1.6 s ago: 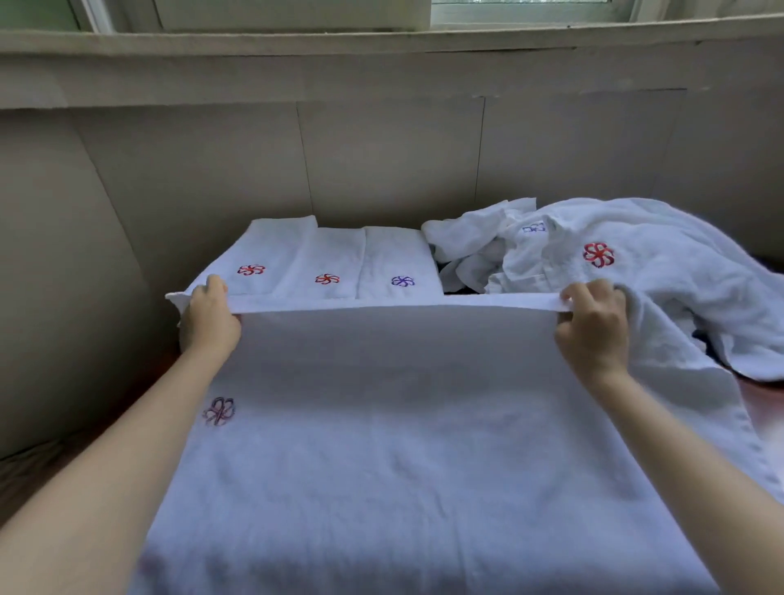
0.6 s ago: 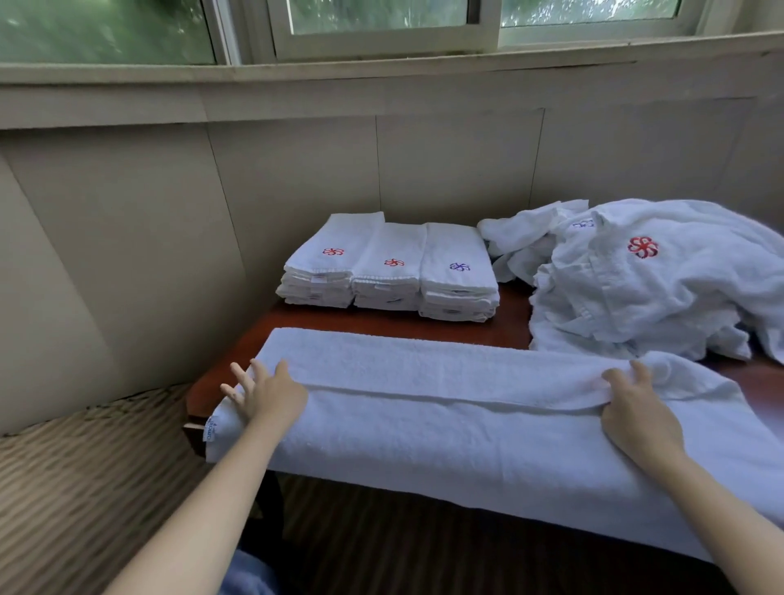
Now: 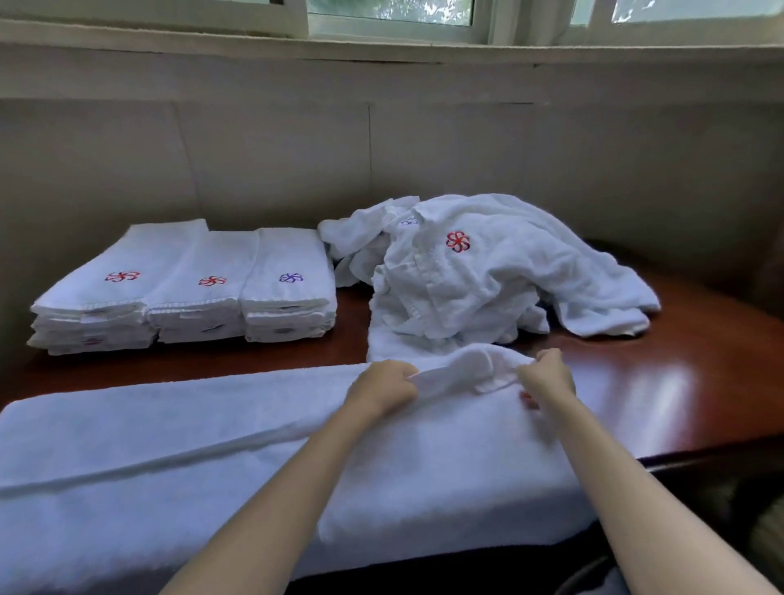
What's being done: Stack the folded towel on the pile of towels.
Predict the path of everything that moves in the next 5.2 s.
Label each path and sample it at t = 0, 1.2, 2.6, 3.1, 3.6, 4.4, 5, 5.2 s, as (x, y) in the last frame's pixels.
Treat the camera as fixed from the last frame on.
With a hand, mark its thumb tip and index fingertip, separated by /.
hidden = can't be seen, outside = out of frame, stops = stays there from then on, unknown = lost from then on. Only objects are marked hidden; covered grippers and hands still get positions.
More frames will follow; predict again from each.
white towel with red flower emblem: (288, 460) (303, 459) (318, 419) (321, 390) (302, 394) (311, 409) (312, 420) (316, 421)
left hand: (409, 392)/(406, 404) (385, 406)/(379, 372) (71, 470)/(97, 451) (57, 379)/(60, 386) (69, 357)/(69, 367) (294, 383)/(284, 362) (285, 392)/(279, 370) (292, 393)/(280, 369)
right hand: (523, 373)/(538, 359) (502, 356)/(499, 356) (388, 439)/(354, 406) (385, 345)/(409, 357) (389, 343)/(406, 355) (453, 383)/(453, 384) (552, 373)/(545, 377) (555, 371)/(559, 384)

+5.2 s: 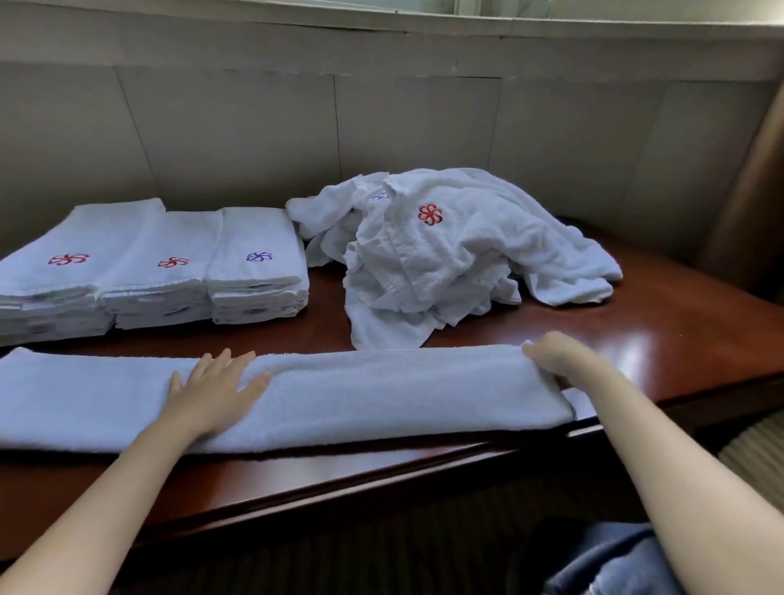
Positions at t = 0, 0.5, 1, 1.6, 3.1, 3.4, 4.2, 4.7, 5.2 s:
white towel with red flower emblem: (292, 399) (282, 398) (284, 399) (287, 394) (294, 395) (359, 368) (412, 383) (369, 381) (376, 418)
left hand: (264, 372)/(252, 349) (287, 379)/(269, 348) (272, 368)/(250, 345) (4, 413)/outside (272, 375)/(270, 390) (237, 354)/(219, 335) (314, 373)/(287, 373) (226, 334)/(224, 338) (258, 380)/(225, 348)
right hand: (527, 336)/(530, 349) (518, 325)/(525, 334) (351, 355)/(360, 354) (237, 397)/(241, 360) (313, 353)/(307, 357) (403, 306)/(410, 310) (514, 355)/(529, 356) (429, 354)/(442, 351) (369, 347)/(384, 364)

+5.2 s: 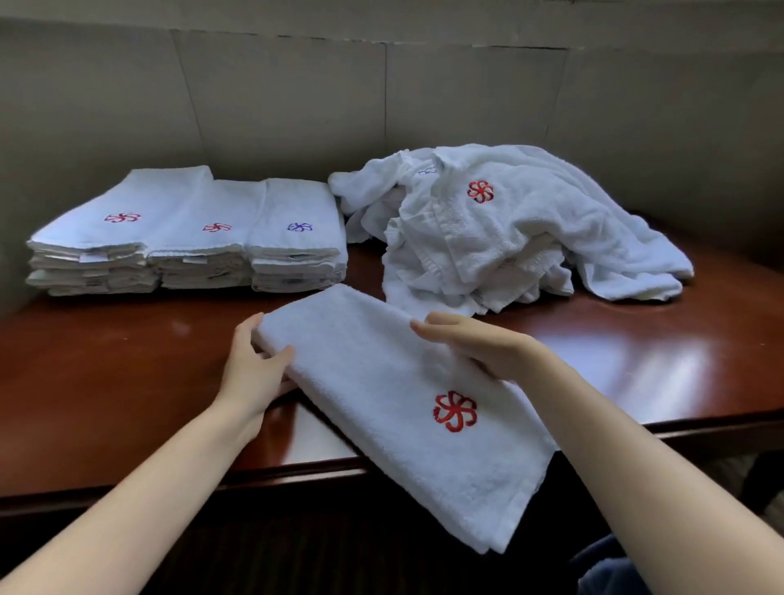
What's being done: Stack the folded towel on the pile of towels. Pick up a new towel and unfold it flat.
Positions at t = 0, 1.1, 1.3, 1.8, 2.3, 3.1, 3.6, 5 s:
white towel with red flower emblem: (410, 399) (203, 198) (205, 183) (216, 207) (219, 208) (217, 201) stops
white towel with red flower emblem: (533, 205) (533, 205) (533, 205) (533, 205) (533, 205) (533, 205) (533, 205) (453, 329)
left hand: (291, 348)/(261, 313) (129, 110)/(129, 67) (181, 153)/(178, 175) (189, 204)/(180, 184) (181, 204)/(194, 193) (214, 218)/(205, 211) (244, 236)/(247, 221) (258, 350)/(277, 335)
right hand: (408, 324)/(422, 344) (262, 153)/(236, 108) (249, 148)/(243, 143) (251, 201)/(246, 188) (254, 195)/(252, 179) (204, 209)/(200, 202) (333, 236)/(323, 229) (465, 328)/(461, 298)

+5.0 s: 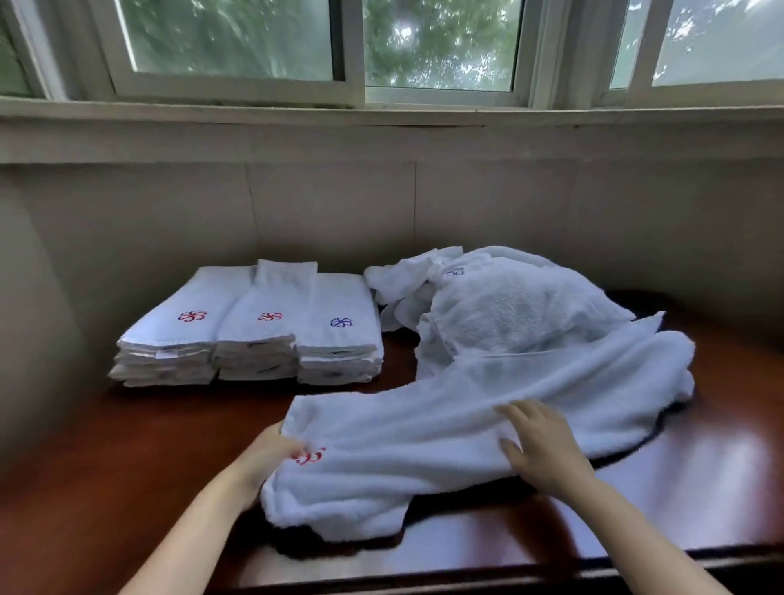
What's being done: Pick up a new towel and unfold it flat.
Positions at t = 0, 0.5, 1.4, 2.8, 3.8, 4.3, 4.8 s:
white towel with red flower emblem: (484, 417) (464, 477) (424, 546) (390, 546) (347, 503) (353, 523) (377, 541)
left hand: (307, 452)/(324, 437) (256, 425)/(254, 393) (285, 456)/(280, 455) (234, 452)/(226, 462) (235, 443)/(215, 419) (287, 443)/(271, 437) (205, 449)/(214, 427)
right hand: (498, 432)/(493, 400) (458, 478)/(466, 511) (536, 464)/(549, 465) (451, 447)/(467, 456) (472, 456)/(480, 425) (546, 463)/(552, 471) (477, 434)/(471, 415)

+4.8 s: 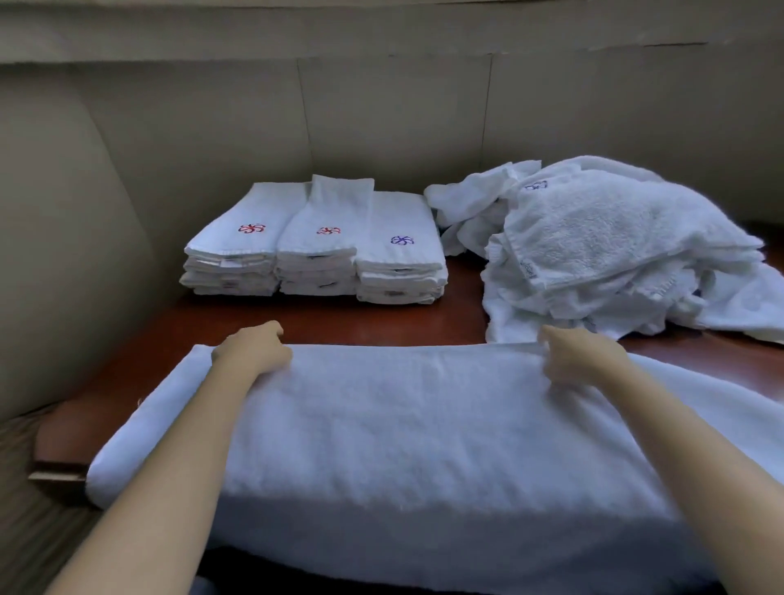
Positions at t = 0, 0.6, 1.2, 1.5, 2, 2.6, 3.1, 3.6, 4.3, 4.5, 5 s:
white towel with red flower emblem: (435, 454) (449, 417) (421, 428) (410, 420) (390, 432) (422, 427) (417, 432) (421, 428) (422, 435) (432, 425) (432, 425)
left hand: (273, 353)/(279, 334) (254, 329)/(256, 325) (202, 348)/(182, 334) (207, 349)/(161, 336) (410, 356)/(403, 332) (436, 343)/(408, 324) (435, 342)/(408, 325) (458, 356)/(427, 329) (443, 363)/(433, 336) (412, 357)/(399, 328) (272, 359)/(270, 334)
right hand: (554, 361)/(546, 343) (562, 308)/(569, 299) (524, 387)/(524, 394) (533, 408)/(528, 410) (641, 408)/(631, 395) outside/(781, 347) (754, 424)/(730, 410) outside/(778, 373) (578, 382)/(598, 367) (560, 379)/(564, 351) (447, 368)/(444, 336)

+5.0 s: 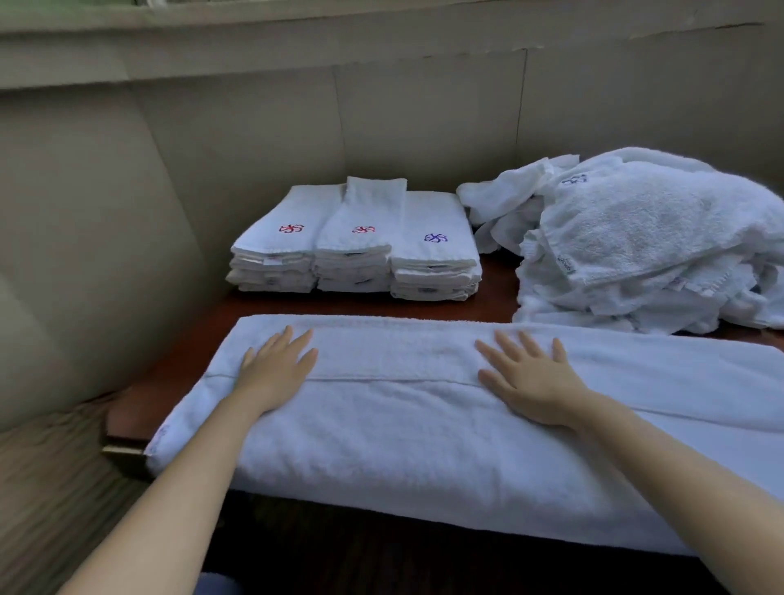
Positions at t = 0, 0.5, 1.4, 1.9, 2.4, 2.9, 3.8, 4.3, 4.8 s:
white towel with red flower emblem: (472, 420) (472, 420) (472, 364) (470, 364) (475, 384) (459, 415) (460, 405) (480, 402) (465, 400)
left hand: (311, 351)/(309, 328) (386, 506)/(399, 427) (208, 330)/(217, 331) (235, 327)/(219, 336) (412, 340)/(391, 331) (394, 361)/(376, 365) (550, 388)/(534, 365) (568, 395)/(555, 354) (493, 376)/(490, 343)
right hand: (482, 363)/(478, 332) (428, 469)/(422, 427) (488, 391)/(479, 332) (519, 314)/(541, 341) (538, 350)/(558, 357) (623, 389)/(667, 396) (764, 411)/(744, 400) outside (764, 356)/(783, 338)

